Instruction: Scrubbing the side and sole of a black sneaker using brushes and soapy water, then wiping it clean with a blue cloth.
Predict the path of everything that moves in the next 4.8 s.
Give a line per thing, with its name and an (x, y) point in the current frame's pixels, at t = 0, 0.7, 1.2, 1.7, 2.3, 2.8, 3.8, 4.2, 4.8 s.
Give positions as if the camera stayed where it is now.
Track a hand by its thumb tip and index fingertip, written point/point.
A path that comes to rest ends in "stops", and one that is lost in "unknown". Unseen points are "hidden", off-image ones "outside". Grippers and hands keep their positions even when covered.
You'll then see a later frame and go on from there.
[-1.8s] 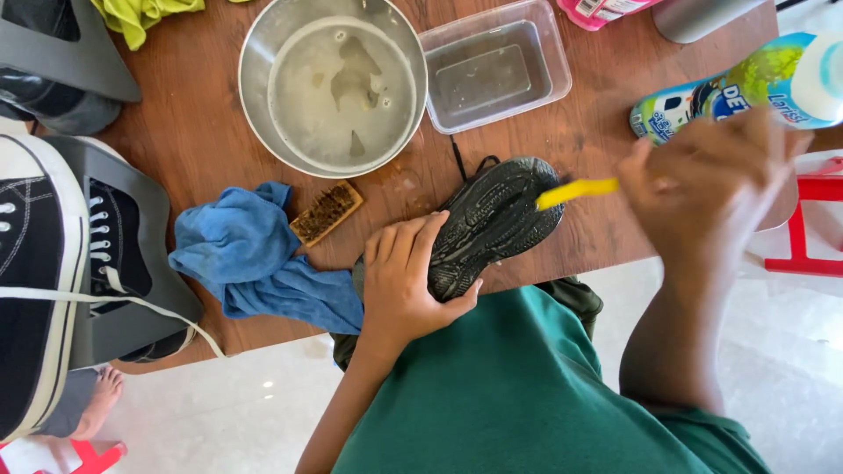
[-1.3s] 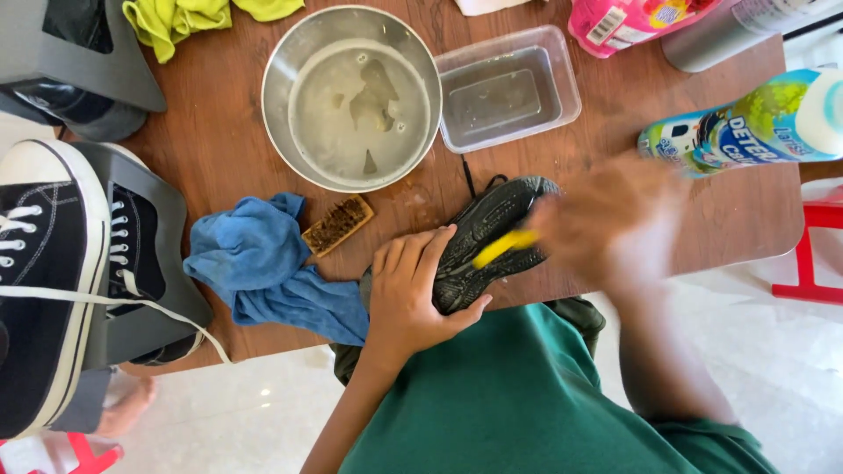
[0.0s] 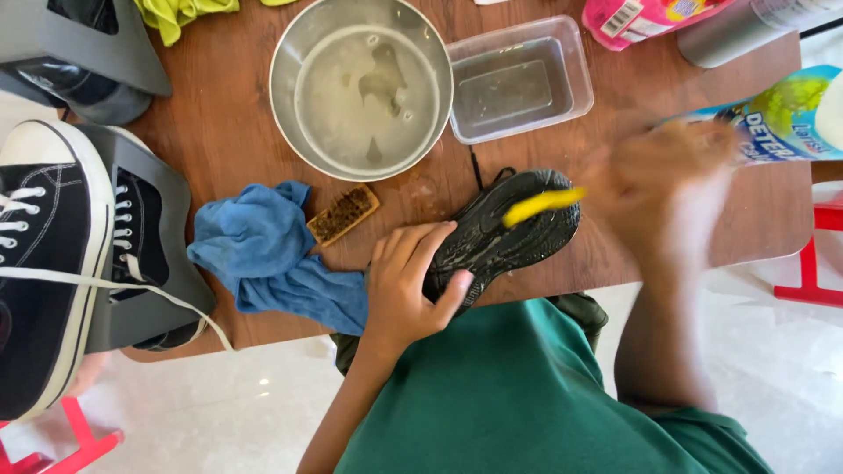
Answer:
black sneaker: (481, 244) (464, 268) (466, 269) (463, 264) (465, 261) (466, 257) (467, 269) (447, 206) (473, 271)
yellow-handled brush: (553, 200) (575, 229) (582, 225) (583, 246) (583, 263) (573, 256) (603, 226) (572, 240) (571, 225)
left hand: (466, 273)/(455, 228) (515, 297)/(507, 214) (510, 288)/(508, 212) (517, 286)/(507, 208) (509, 281)/(513, 196) (509, 282)/(513, 191) (534, 301)/(513, 210) (508, 240)/(372, 142) (413, 284)/(338, 238)
right hand: (600, 151)/(605, 184) (630, 184)/(635, 228) (621, 172)/(641, 219) (610, 192)/(639, 241) (598, 212)/(626, 252) (597, 196)/(627, 236) (656, 175)/(661, 232) (534, 305)/(560, 287) (549, 286)/(578, 254)

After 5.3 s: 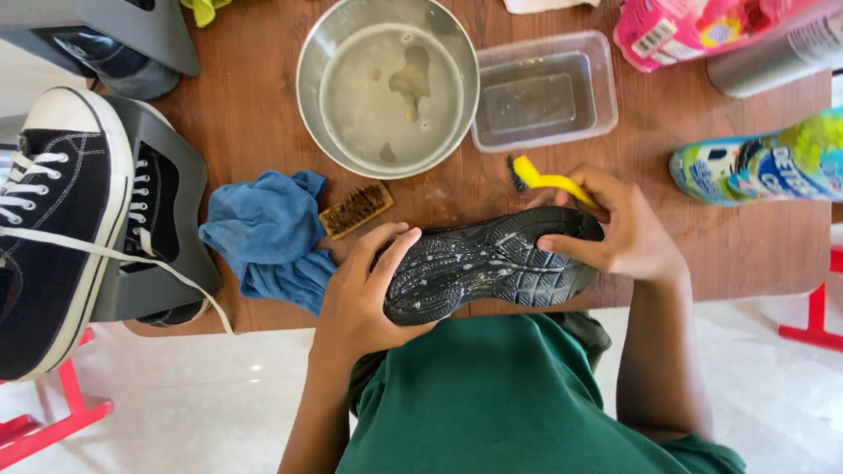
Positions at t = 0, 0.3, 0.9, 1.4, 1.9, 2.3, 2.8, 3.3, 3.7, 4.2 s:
black sneaker: (485, 261) (464, 236) (455, 216) (447, 215) (446, 220) (455, 230) (482, 229) (480, 230) (482, 233) (480, 249)
yellow-handled brush: (553, 182) (502, 109) (430, 146) (427, 140) (429, 119) (454, 127) (614, 167) (526, 245) (570, 218) (548, 215)
left hand: (444, 308)/(416, 228) (452, 284)/(416, 195) (446, 270)/(413, 189) (443, 269)/(412, 184) (445, 272)/(416, 191) (450, 285)/(426, 217) (463, 275)/(446, 193) (470, 280)/(452, 207) (469, 286)/(453, 208) (463, 292)/(460, 216)
right hand: (539, 242)/(555, 201) (523, 182)/(519, 126) (446, 169)/(452, 161) (446, 165)/(442, 148) (480, 150)/(469, 126) (519, 149)/(489, 126) (649, 153)/(658, 188) (569, 210)/(572, 226) (620, 185)/(627, 219) (600, 179)/(608, 209)

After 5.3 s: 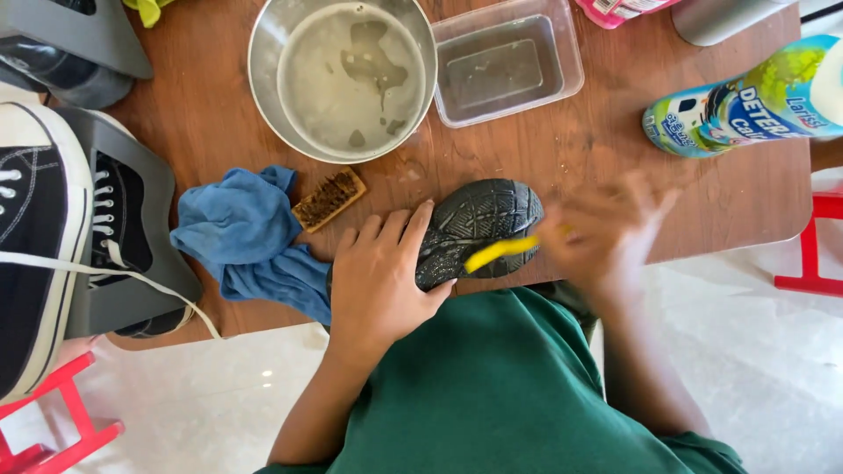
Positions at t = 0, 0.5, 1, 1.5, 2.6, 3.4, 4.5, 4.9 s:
yellow-handled brush: (511, 246) (550, 224) (541, 244) (565, 232) (537, 226) (511, 223) (510, 246) (537, 243)
left hand: (451, 280)/(426, 206) (453, 279)/(426, 202) (453, 276)/(428, 199) (455, 273)/(430, 196) (456, 275)/(430, 201) (457, 283)/(431, 213) (456, 281)/(442, 198) (453, 284)/(441, 202)
right hand: (565, 203)/(571, 220) (596, 197)/(601, 217) (590, 210)/(601, 234) (600, 207)/(613, 236) (579, 193)/(587, 222) (557, 183)/(564, 205) (560, 200)/(564, 216) (579, 198)/(595, 229)

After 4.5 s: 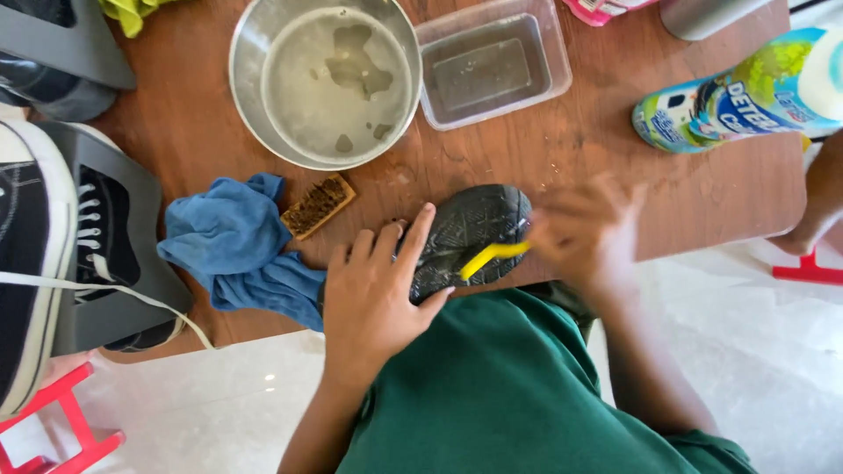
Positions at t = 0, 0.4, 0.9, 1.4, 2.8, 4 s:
black sneaker: (429, 257) (429, 258) (391, 265) (385, 272) (378, 294) (377, 275)
yellow-handled brush: (501, 252) (528, 247) (521, 231) (528, 225) (480, 252) (522, 226)
left hand: (447, 289)/(428, 208) (444, 293)/(427, 211) (473, 300)/(452, 203) (461, 298)/(442, 203) (454, 320)/(436, 231) (454, 283)/(436, 203)
right hand: (549, 204)/(553, 219) (567, 200)/(585, 231) (512, 223)/(554, 230) (541, 194)/(559, 223) (481, 210)/(517, 236) (513, 209)/(528, 236)

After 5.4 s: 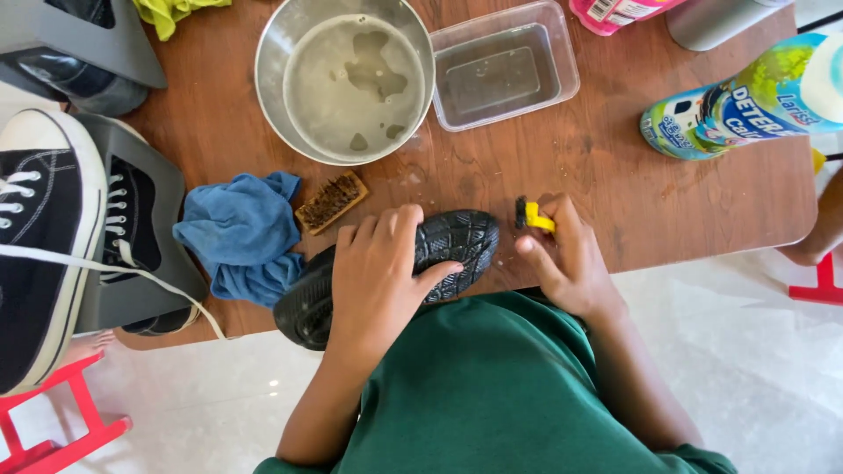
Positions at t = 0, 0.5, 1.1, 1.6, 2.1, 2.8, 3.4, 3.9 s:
black sneaker: (385, 274) (408, 227) (426, 250) (439, 235) (429, 240) (432, 243) (429, 242) (425, 237)
yellow-handled brush: (536, 217) (547, 216) (474, 201) (542, 183) (512, 198) (501, 161) (521, 232) (507, 210)
left hand: (457, 272)/(415, 223) (403, 249)/(306, 191) (415, 296)/(338, 245) (444, 290)/(398, 226) (443, 292)/(395, 224) (440, 296)/(382, 225) (383, 254)/(391, 223) (359, 256)/(386, 223)
right hand: (527, 241)/(535, 231) (491, 245)/(539, 224) (446, 204)/(484, 200) (507, 155)/(541, 185) (457, 188)/(491, 237) (445, 170)/(465, 199) (483, 239)/(488, 273) (437, 262)/(433, 286)

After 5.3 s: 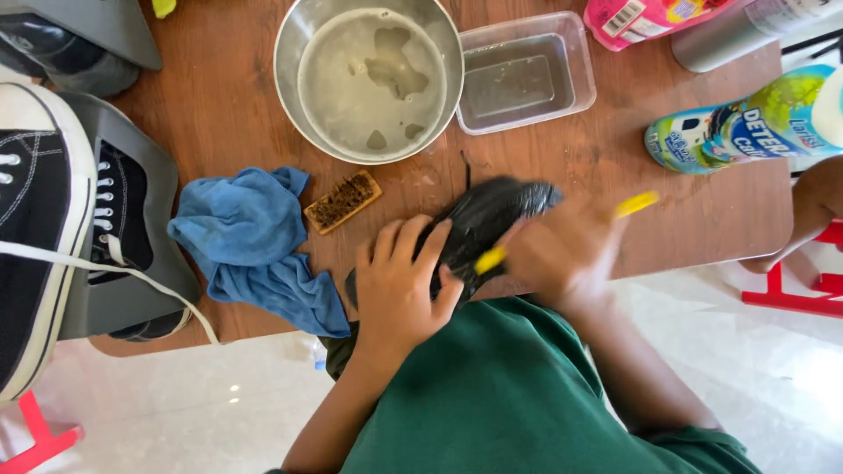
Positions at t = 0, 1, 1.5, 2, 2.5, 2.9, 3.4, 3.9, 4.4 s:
black sneaker: (461, 244) (479, 236) (473, 234) (465, 235) (457, 240) (458, 237) (468, 246) (416, 271) (427, 267)
yellow-handled brush: (560, 232) (579, 227) (500, 250) (456, 265) (458, 211) (543, 213) (562, 224) (511, 275) (531, 252)
left hand: (447, 265)/(448, 224) (412, 221)/(428, 219) (397, 232)/(423, 230) (441, 325)/(378, 231) (433, 324)/(340, 229) (438, 325)/(351, 225) (430, 312)/(384, 241) (420, 299)/(373, 214) (393, 205)/(433, 185)
right hand: (532, 217)/(529, 258) (515, 229)/(520, 264) (470, 245)/(469, 276) (415, 278)/(431, 291) (409, 222)/(417, 245) (478, 211)/(493, 245) (528, 203)/(533, 246) (490, 250)/(475, 241) (493, 241)/(516, 270)

